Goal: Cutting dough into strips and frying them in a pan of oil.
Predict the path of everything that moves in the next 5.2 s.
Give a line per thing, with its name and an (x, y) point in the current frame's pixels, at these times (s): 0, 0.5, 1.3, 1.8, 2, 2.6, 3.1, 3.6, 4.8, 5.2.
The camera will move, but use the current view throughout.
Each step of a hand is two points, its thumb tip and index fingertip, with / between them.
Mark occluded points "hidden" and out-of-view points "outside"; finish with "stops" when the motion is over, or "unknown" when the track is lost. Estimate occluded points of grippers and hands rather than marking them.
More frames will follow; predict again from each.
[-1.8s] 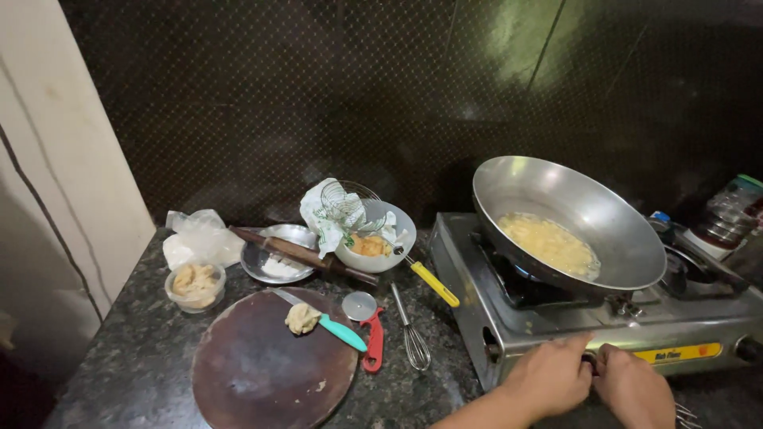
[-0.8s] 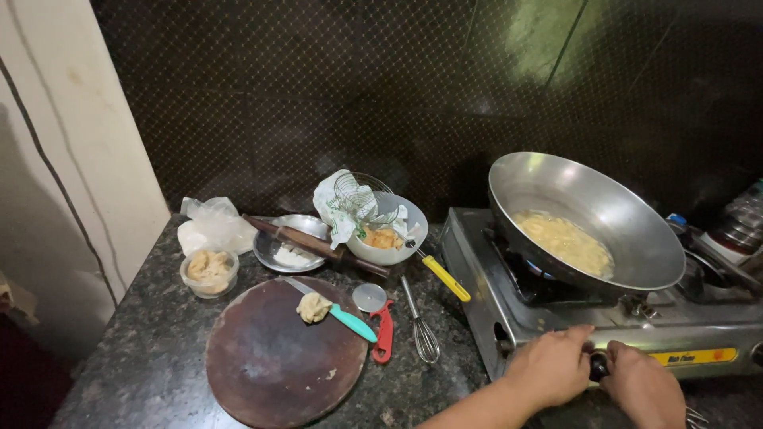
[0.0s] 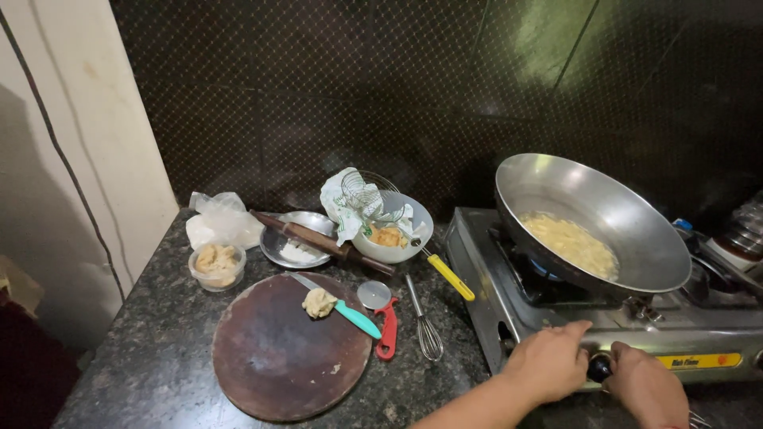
lump of dough: (320, 303) (320, 303) (298, 314) (292, 300) (288, 308) (280, 301) stops
left hand: (581, 352)/(583, 322) (472, 303)/(483, 286) (268, 308)/(269, 299) (249, 303)/(250, 291) (213, 267)/(208, 256) (235, 270)/(205, 246) (239, 276)/(203, 245) (234, 271)/(201, 244) (238, 275)/(206, 243) (241, 272)/(211, 247)
right hand: (609, 381)/(618, 365) (494, 321)/(514, 314) (301, 324)/(294, 298) (300, 297)/(288, 290) (294, 306)/(276, 293) (228, 267)/(230, 248) (229, 233)/(238, 235) (226, 269)/(237, 258) (232, 260)/(236, 257) (248, 275)/(251, 264)

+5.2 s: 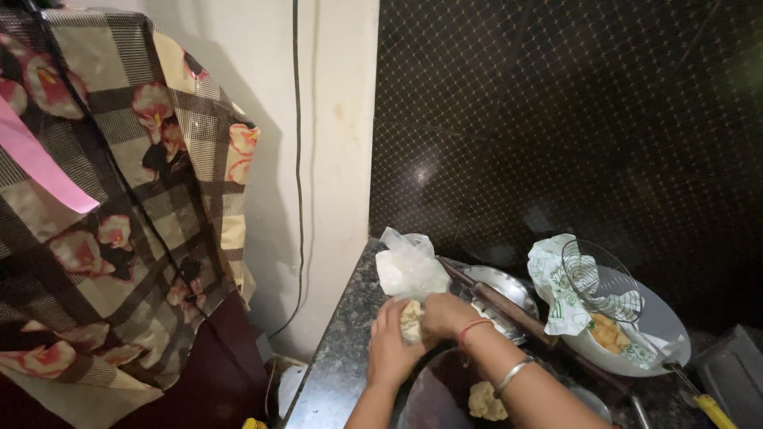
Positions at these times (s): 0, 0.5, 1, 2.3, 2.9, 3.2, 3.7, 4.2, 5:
lump of dough: (486, 402) (486, 402) (481, 404) (489, 404) (489, 411) (486, 407) (488, 413) (482, 414) (472, 416)
left hand: (434, 341)/(406, 301) (434, 340)/(402, 305) (434, 352)/(397, 307) (492, 408)/(483, 385) (462, 412)/(473, 379) (468, 404)/(475, 381) (474, 392)/(481, 363) (454, 381)/(478, 368) (443, 380)/(470, 365)
right hand: (432, 340)/(435, 325) (429, 323)/(429, 328) (490, 389)/(483, 378) (496, 412)/(489, 373) (476, 423)/(487, 384) (493, 399)/(488, 386) (491, 400)/(489, 404) (476, 406)/(482, 396) outside/(472, 396)

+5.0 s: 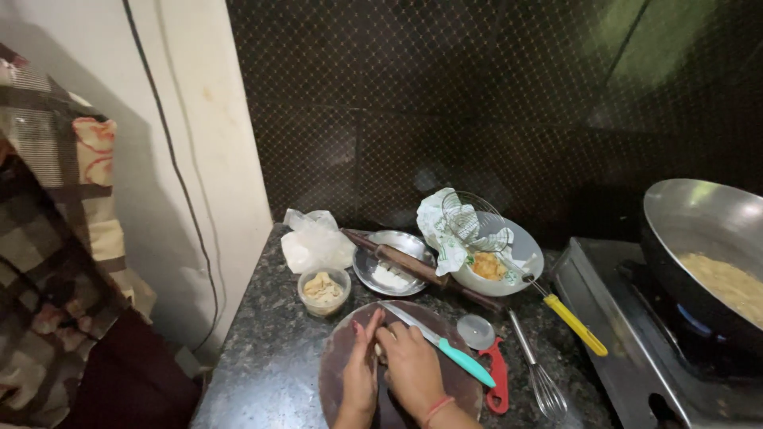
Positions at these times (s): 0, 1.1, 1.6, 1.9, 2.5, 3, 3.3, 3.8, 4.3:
wire skimmer with yellow handle: (504, 256) (504, 256) (504, 256) (504, 256) (501, 254) (534, 210) (660, 204) outside outside
lump of dough: (380, 352) (399, 341) (397, 366) (403, 361) stops
left hand: (355, 330)/(380, 313) (341, 327)/(372, 314) (344, 325)/(374, 313) (357, 326)/(383, 317) (400, 343)/(401, 329) (380, 327)/(387, 322) (462, 311)/(454, 303) (670, 380)/(603, 326) outside/(598, 332)
right hand: (389, 361)/(379, 335) (400, 338)/(398, 323) (418, 355)/(403, 334) (465, 324)/(457, 299) (527, 303)/(533, 271) (585, 259)/(583, 243) outside outside outside

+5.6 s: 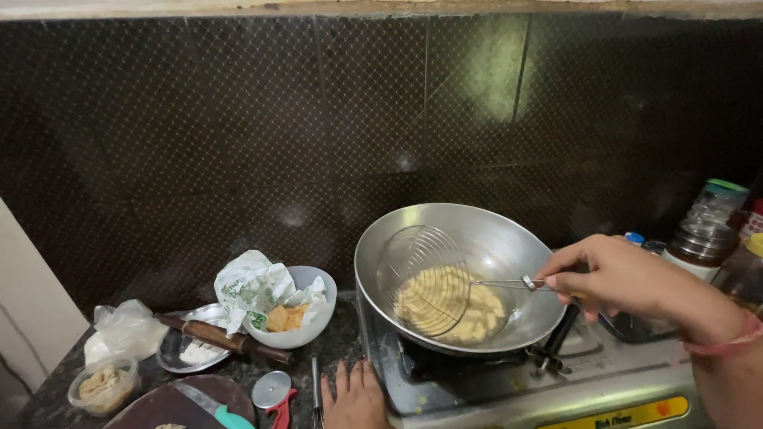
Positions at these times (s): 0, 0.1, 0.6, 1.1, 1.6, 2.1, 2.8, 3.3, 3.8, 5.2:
wire skimmer with yellow handle: (472, 282) (476, 287) (506, 271) (515, 275) (524, 275) (514, 254) (508, 242) (516, 227) (509, 253) (497, 262)
left hand: (379, 393)/(364, 358) (377, 392)/(363, 358) (373, 391)/(361, 358) (380, 395)/(365, 361) (387, 406)/(365, 364) (386, 402)/(367, 364) (388, 398)/(366, 359) (394, 422)/(365, 361) (385, 404)/(368, 365) outside/(364, 364)
right hand: (543, 282)/(538, 289) (545, 283)/(539, 290) (572, 268)/(564, 258) (578, 258)/(574, 253) (577, 250)/(582, 249) (570, 237)/(569, 234) (569, 227)/(573, 224) (575, 216)/(578, 218) (567, 240)/(569, 241) (558, 252)/(563, 249)

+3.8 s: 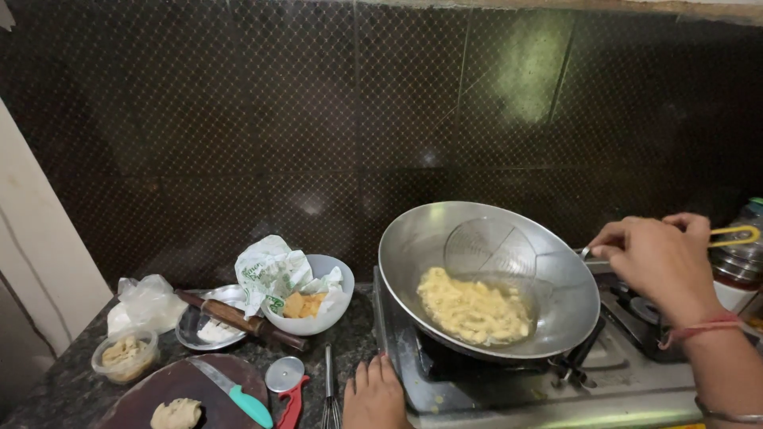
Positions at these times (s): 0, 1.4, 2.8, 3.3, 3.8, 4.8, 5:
wire skimmer with yellow handle: (536, 254) (523, 261) (527, 271) (533, 251) (565, 218) (518, 265) (520, 254)
left hand: (397, 396)/(381, 355) (411, 422)/(378, 354) outside/(378, 351) (409, 417)/(379, 354) (392, 384)/(380, 353) (416, 428)/(381, 350) (408, 414)/(379, 353)
right hand: (600, 245)/(601, 245) (589, 256)/(595, 253) (594, 262)/(602, 263) (595, 249)/(598, 248) (636, 225)/(638, 232) (585, 261)/(591, 259) (592, 252)/(598, 250)

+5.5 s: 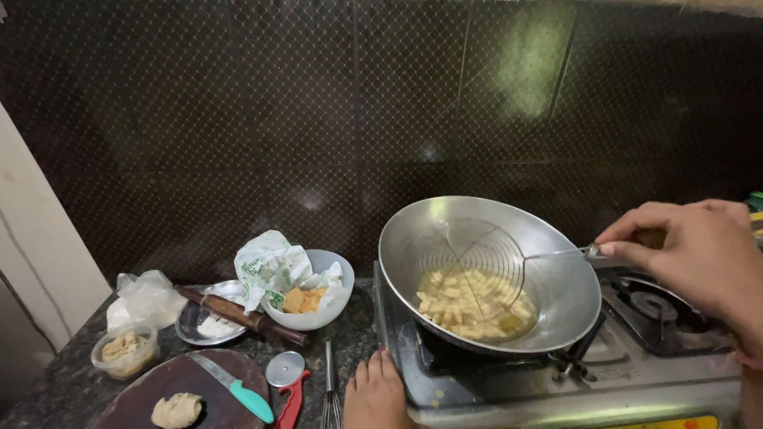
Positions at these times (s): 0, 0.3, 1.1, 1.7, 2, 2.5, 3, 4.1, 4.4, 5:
wire skimmer with yellow handle: (525, 257) (524, 267) (558, 223) (534, 250) (518, 259) (540, 256) (539, 270) (547, 214) (558, 227) (371, 189)
left hand: (419, 424)/(381, 346) (414, 420)/(380, 346) (398, 390)/(381, 348) (406, 402)/(382, 346) (408, 404)/(382, 347) (413, 415)/(383, 350) (419, 421)/(384, 347) outside/(386, 348) (430, 428)/(386, 347) (293, 386)/(269, 358)
right hand: (603, 251)/(611, 246) (591, 262)/(599, 260) (625, 229)/(629, 232) (597, 250)/(601, 251) (586, 254)/(590, 250) (620, 248)/(625, 244) (611, 260)/(618, 258) (626, 225)/(635, 223) (629, 237)/(638, 236) (414, 217)/(416, 212)

